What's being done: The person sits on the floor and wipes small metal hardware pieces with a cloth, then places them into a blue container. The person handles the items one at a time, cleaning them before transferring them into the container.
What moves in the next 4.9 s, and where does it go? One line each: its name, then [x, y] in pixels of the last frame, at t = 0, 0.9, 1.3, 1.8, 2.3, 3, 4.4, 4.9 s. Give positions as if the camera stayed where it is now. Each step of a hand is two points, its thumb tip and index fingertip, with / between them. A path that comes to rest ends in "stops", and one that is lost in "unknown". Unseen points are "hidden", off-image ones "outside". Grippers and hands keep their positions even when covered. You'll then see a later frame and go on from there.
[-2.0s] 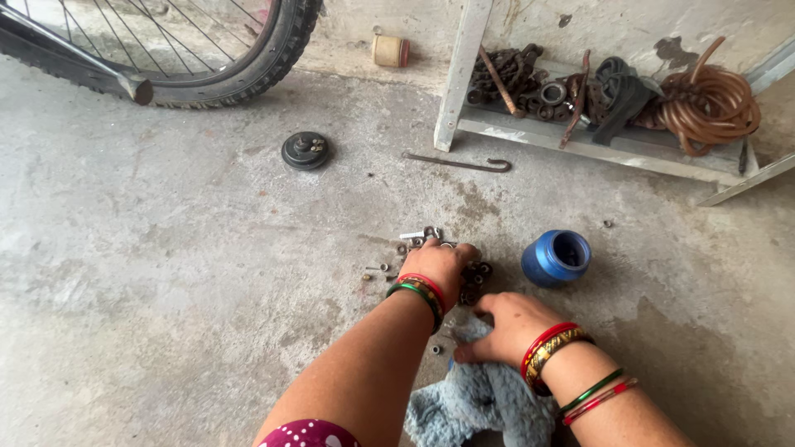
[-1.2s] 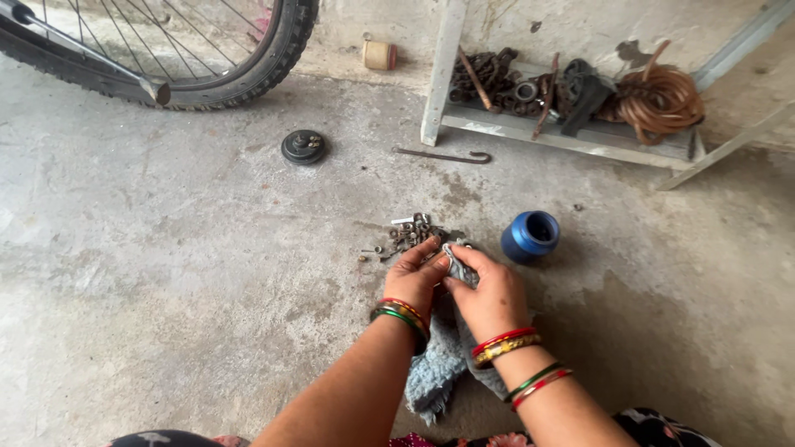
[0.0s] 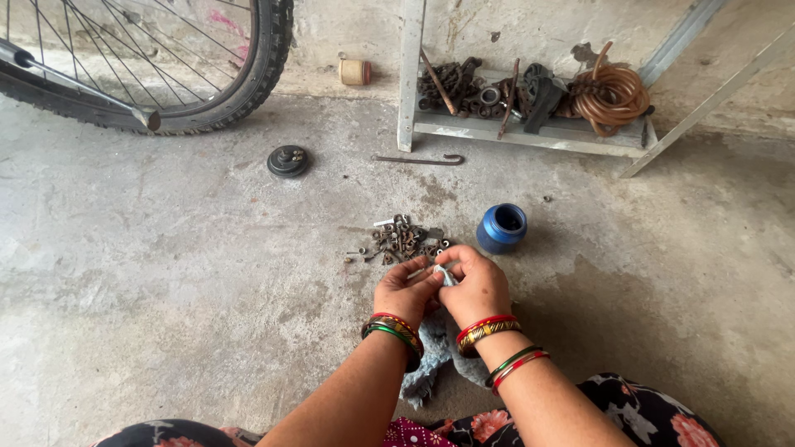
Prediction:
light blue fluffy cloth: [441, 345] [446, 342] [465, 345] [491, 343] [491, 343] [491, 343] [482, 361] [483, 373]
small metal bolt: [422, 272] [427, 269] [434, 274] [439, 258] [465, 252] hidden hidden hidden
left hand: [438, 274]/[427, 258] [431, 269]/[427, 253] [436, 278]/[432, 262] [447, 263]/[442, 250] [465, 262]/[455, 242] [469, 305]/[469, 288] [430, 340]/[462, 311] [423, 348]/[447, 308]
right hand: [438, 285]/[440, 261] [442, 282]/[467, 255] [456, 299]/[463, 262] [511, 297]/[505, 274] [475, 253]/[468, 245] [509, 223]/[504, 220] [460, 306]/[454, 299] [482, 333]/[466, 330]

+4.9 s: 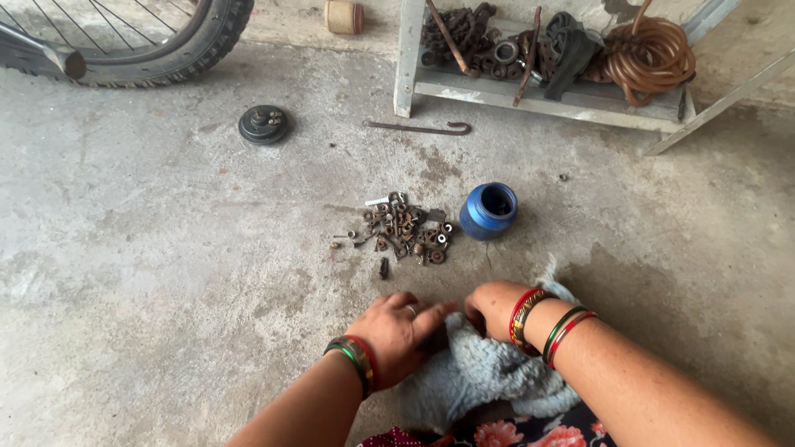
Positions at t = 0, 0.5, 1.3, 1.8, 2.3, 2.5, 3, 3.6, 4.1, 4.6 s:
blue plastic jar: [488, 211] [488, 211] [488, 211] [494, 215] [390, 206] [386, 262] [356, 281] [387, 236] [392, 237] [379, 240]
small bunch of metal nuts: hidden hidden hidden hidden [423, 251] [424, 245] [423, 245] [434, 226] [417, 202] hidden
left hand: [426, 348]/[453, 302] [386, 295]/[352, 234] [444, 227]/[438, 176] [493, 229]/[494, 184] [407, 229]/[382, 164] [395, 291]/[385, 223] [355, 313]/[360, 249] [403, 279]/[372, 212] [407, 280]/[383, 222] [409, 277]/[379, 225]
right hand: [489, 326]/[471, 322] [429, 269]/[428, 216] [434, 253]/[435, 247] [429, 273]/[435, 249] [422, 263]/[418, 239] [421, 259]/[418, 238] [427, 250]/[419, 237] [427, 233]/[422, 219] [411, 218]/[404, 197] [379, 257]/[367, 229]

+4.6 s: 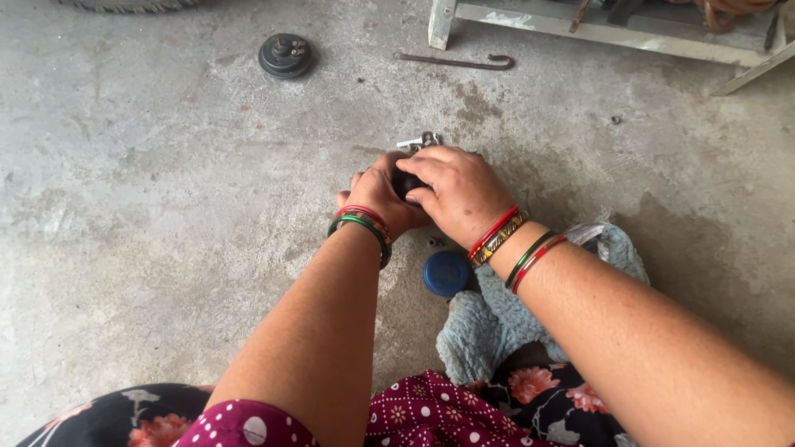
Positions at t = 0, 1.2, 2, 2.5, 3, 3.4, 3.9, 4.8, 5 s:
small metal nut: hidden hidden hidden hidden [462, 212] [467, 193] [405, 175] hidden hidden
left hand: [442, 219]/[411, 163] [435, 225]/[407, 163] [429, 228]/[405, 167] stops
right hand: [412, 195]/[401, 164] [443, 228]/[447, 219] [304, 391]/[308, 383] [470, 212]/[463, 204] [461, 223]/[470, 210] [473, 202]/[467, 189] [410, 180]/[409, 167] [416, 174]/[411, 164] [451, 172]/[452, 157]

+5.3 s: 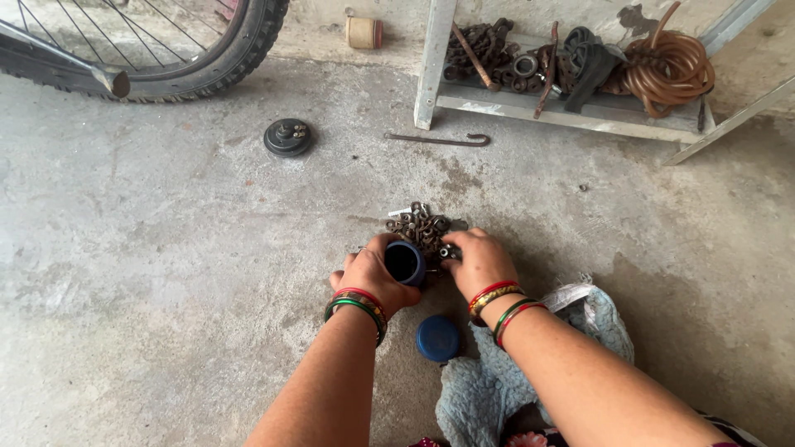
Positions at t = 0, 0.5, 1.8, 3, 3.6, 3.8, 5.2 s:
shiny hex nut: [446, 252] [449, 256] [397, 252] hidden hidden hidden hidden
right hand: [448, 264]/[446, 242] [449, 266]/[451, 251] [403, 260]/[398, 251] [448, 273]/[425, 255] [439, 282]/[437, 272] [442, 277]/[439, 267] [446, 239]/[440, 228]

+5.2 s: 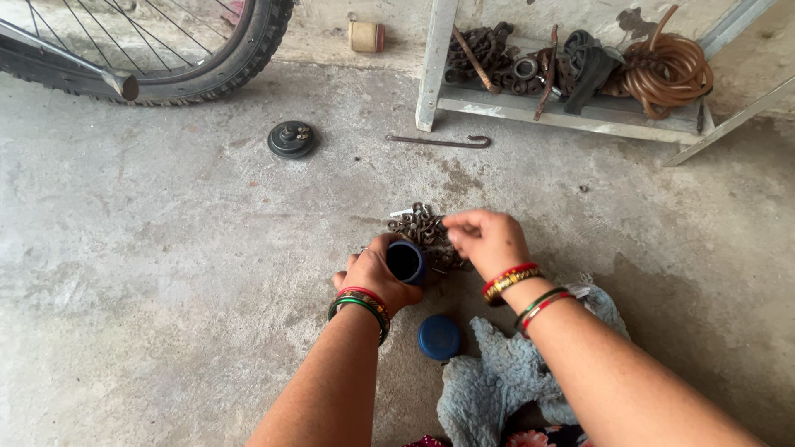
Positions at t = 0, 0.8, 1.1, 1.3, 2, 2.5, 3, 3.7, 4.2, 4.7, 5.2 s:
small metal screw: hidden [443, 277] [447, 259] [418, 244] hidden hidden hidden hidden hidden hidden hidden
left hand: [423, 300]/[399, 245] [424, 299]/[398, 246] [422, 300]/[398, 244] [424, 301]/[398, 243] [423, 299]/[399, 244] [427, 302]/[382, 231] [422, 297]/[393, 238] stops
right hand: [448, 239]/[442, 229] [445, 281]/[450, 272] [449, 262]/[451, 255] [427, 250]/[425, 243] [447, 259]/[440, 254] [460, 281]/[449, 280] [449, 241]/[447, 232] [430, 254]/[422, 243] [441, 298]/[445, 291] [453, 289]/[448, 277] [405, 276]/[406, 271]

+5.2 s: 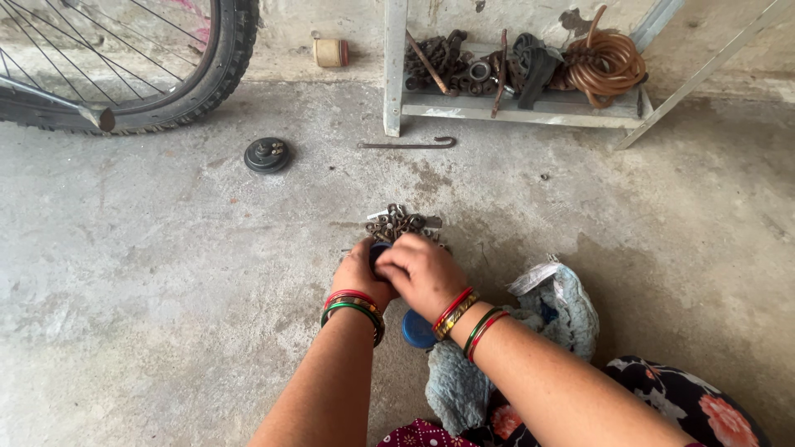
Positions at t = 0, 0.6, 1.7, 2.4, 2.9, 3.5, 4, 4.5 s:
small metal screw: hidden hidden [421, 254] [396, 237] [379, 251] hidden hidden hidden
small metal nut: hidden hidden hidden hidden hidden hidden [430, 255] [416, 229]
right hand: [382, 269]/[383, 264] [410, 251]/[414, 234] [425, 255]/[431, 251] [399, 235]/[404, 232] [388, 254]/[380, 250] [449, 260]/[441, 248] [437, 259]/[433, 255] [420, 231]/[424, 228]

